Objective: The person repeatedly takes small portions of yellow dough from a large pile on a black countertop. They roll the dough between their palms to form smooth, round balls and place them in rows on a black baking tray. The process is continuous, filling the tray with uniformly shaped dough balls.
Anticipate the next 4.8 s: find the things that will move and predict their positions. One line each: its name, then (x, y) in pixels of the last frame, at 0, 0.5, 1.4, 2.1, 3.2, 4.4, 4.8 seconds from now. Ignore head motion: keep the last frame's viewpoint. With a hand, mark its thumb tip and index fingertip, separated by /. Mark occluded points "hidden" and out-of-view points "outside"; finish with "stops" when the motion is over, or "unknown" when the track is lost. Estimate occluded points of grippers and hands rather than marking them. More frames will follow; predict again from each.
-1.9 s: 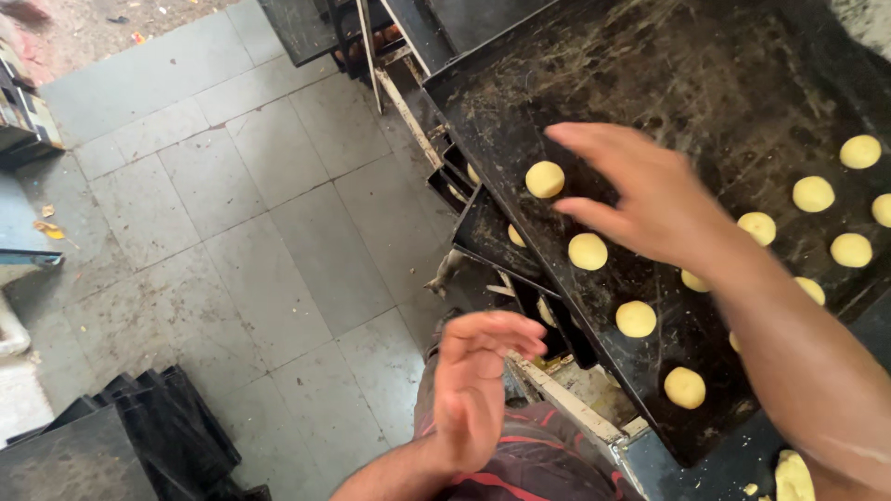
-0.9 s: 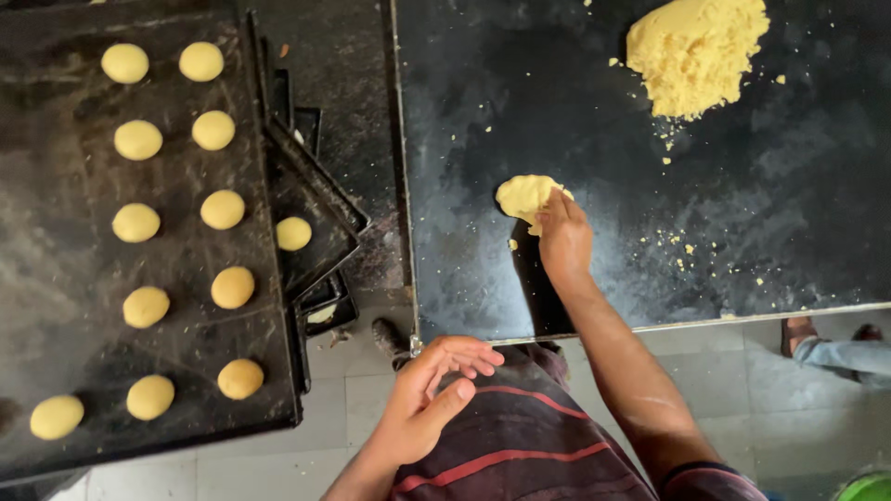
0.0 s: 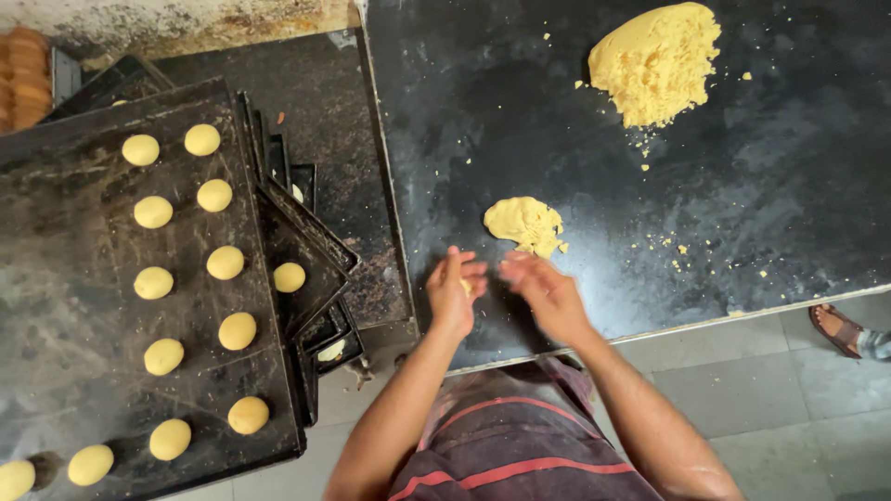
yellow dough ball: (465, 287) (473, 295) hidden (453, 283) hidden (385, 460) (387, 476)
left hand: (452, 249)/(471, 255) (463, 254)/(491, 256) (460, 273)/(476, 213) (433, 246)/(442, 237) (433, 342)/(404, 241) outside/(301, 306) (286, 434)/(318, 277)
right hand: (522, 277)/(505, 269) (555, 239)/(550, 234) (492, 317)/(467, 222) (474, 279)/(472, 260) (482, 402)/(406, 252) (345, 492)/(311, 280) outside/(323, 393)

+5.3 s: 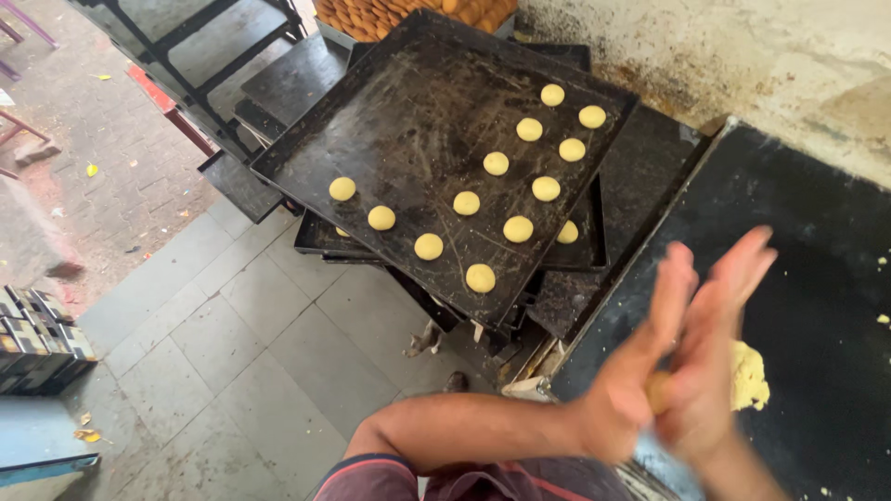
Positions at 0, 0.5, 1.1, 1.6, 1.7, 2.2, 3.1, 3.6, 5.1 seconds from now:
yellow dough ball: (659, 391) (654, 372) (698, 361) (712, 380) (681, 383) (677, 353) (369, 283) (273, 177) hidden
left hand: (666, 395)/(670, 278) (630, 382)/(628, 273) (648, 361)/(613, 251) (664, 382)/(642, 272) (611, 339)/(608, 249) (578, 346)/(596, 238) (348, 273)/(423, 215) (266, 351)/(289, 297) (619, 413)/(638, 388)
right hand: (674, 398)/(739, 268) (597, 335)/(679, 225) (652, 408)/(730, 260) (631, 397)/(754, 279) (622, 484)/(728, 328) (651, 439)/(686, 253) (444, 335)/(420, 301) (318, 198)/(284, 162) (759, 395)/(784, 382)

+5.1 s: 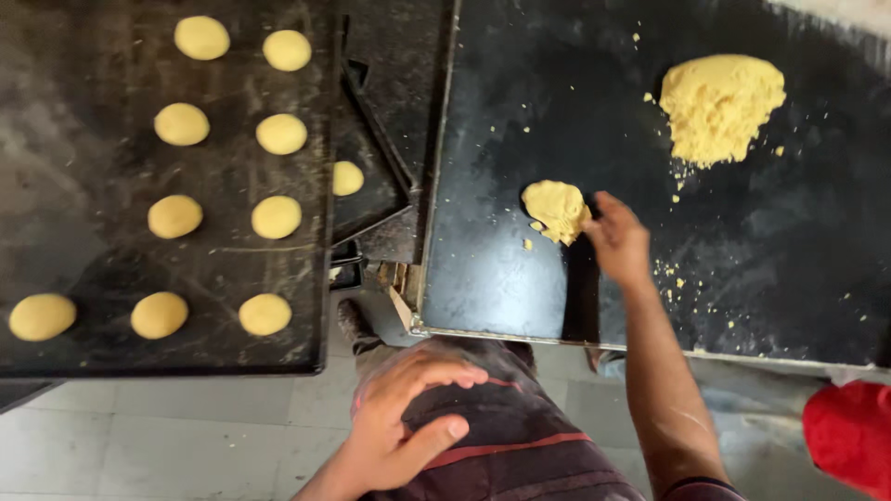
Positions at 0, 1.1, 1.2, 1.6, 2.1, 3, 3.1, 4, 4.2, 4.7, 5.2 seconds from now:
yellow dough ball: hidden (540, 262) (543, 263) (559, 273) (593, 293) (522, 270) (516, 269) hidden hidden (588, 370) (596, 391)
left hand: (465, 422)/(472, 376) (502, 245)/(514, 232) (518, 221)/(536, 225) (566, 214)/(575, 185) (608, 262)/(614, 178) (530, 227)/(540, 245) (523, 224)/(541, 246) (555, 315)/(567, 191) (565, 348)/(561, 221) (575, 392)/(585, 228) outside/(577, 283)
right hand: (586, 222)/(599, 199) (585, 263)/(567, 241) (545, 287)/(537, 256) (596, 238)/(596, 175) (673, 324)/(627, 175) (538, 282)/(529, 272) (542, 275)/(537, 267) (602, 418)/(588, 231) (636, 402)/(624, 207) (675, 470)/(653, 248) (615, 485)/(604, 241)

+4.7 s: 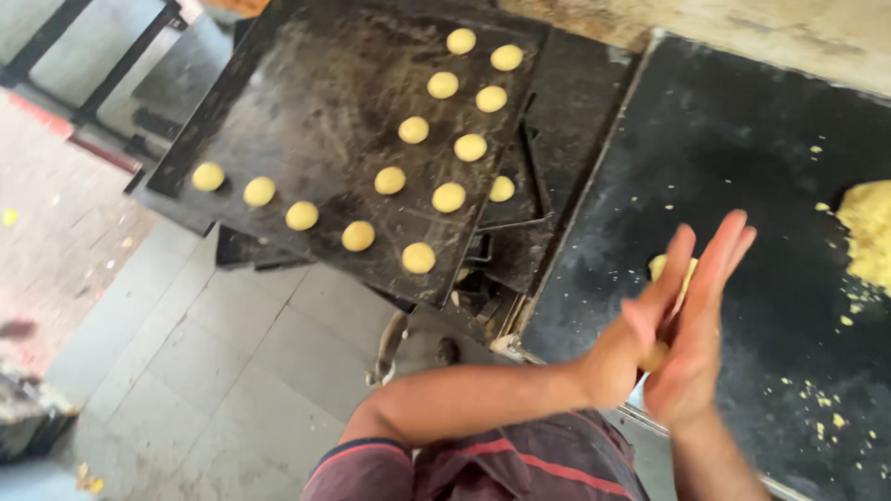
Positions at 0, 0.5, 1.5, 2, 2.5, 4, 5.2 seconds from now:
yellow dough ball: (653, 356) (660, 356) (588, 375) (581, 356) hidden (338, 148) (338, 148)
left hand: (634, 322)/(683, 238) (638, 372)/(659, 238) (571, 385)/(596, 240) (528, 323)/(533, 197) (469, 331)/(474, 202) (288, 299)/(309, 266) (581, 266)/(612, 274)
right hand: (696, 378)/(728, 239) (642, 344)/(690, 228) (576, 412)/(647, 248) (544, 414)/(610, 239) (508, 401)/(530, 234) (403, 159)/(390, 111) (738, 281)/(745, 264)

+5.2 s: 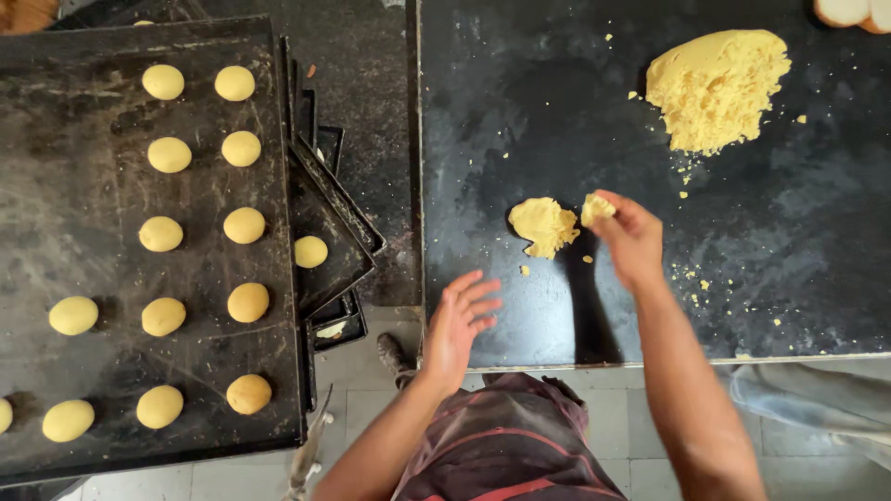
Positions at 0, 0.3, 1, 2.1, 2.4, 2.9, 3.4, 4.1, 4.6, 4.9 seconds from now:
yellow dough ball: (597, 209) (517, 280) hidden hidden hidden hidden hidden hidden (536, 412) (526, 443)
left hand: (445, 289)/(481, 272) (517, 248)/(533, 239) (460, 250)/(469, 274) (511, 259)/(519, 265) (497, 260)/(511, 268) (513, 251)/(527, 231) (484, 332)/(501, 217) (468, 372)/(477, 218) outside/(498, 285) (531, 480)/(497, 289)
right hand: (594, 214)/(594, 194) (525, 290)/(521, 272) (571, 259)/(573, 241) (528, 318)/(533, 245) (510, 319)/(499, 303) (554, 277)/(522, 218) (546, 421)/(527, 250) (542, 479)/(502, 317) (554, 498)/(534, 277) outside/(554, 315)

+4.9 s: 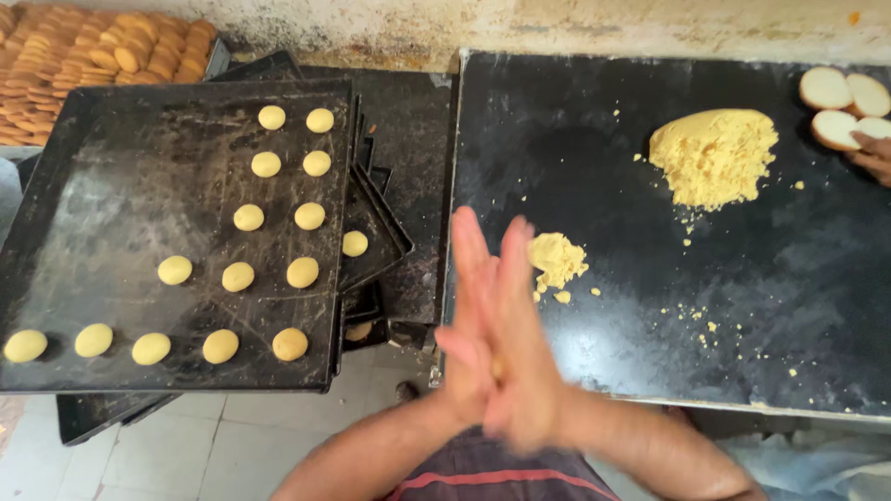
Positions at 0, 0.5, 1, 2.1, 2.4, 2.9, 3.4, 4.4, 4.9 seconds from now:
yellow dough ball: (497, 367) hidden hidden (187, 211) stops
left hand: (486, 346)/(480, 243) (465, 353)/(454, 233) (378, 409)/(375, 279) (158, 429)/(210, 358) (311, 380)/(343, 346) (494, 327)/(506, 319) (548, 263)/(550, 248) (510, 251)/(544, 235) (527, 248)/(543, 217)
right hand: (486, 376)/(509, 240) (503, 352)/(490, 223) (382, 421)/(364, 278) (285, 200)/(260, 158) (543, 205)/(553, 184) (575, 274)/(577, 256) (580, 277)/(575, 256) (561, 299)/(549, 245) (594, 304)/(560, 232)

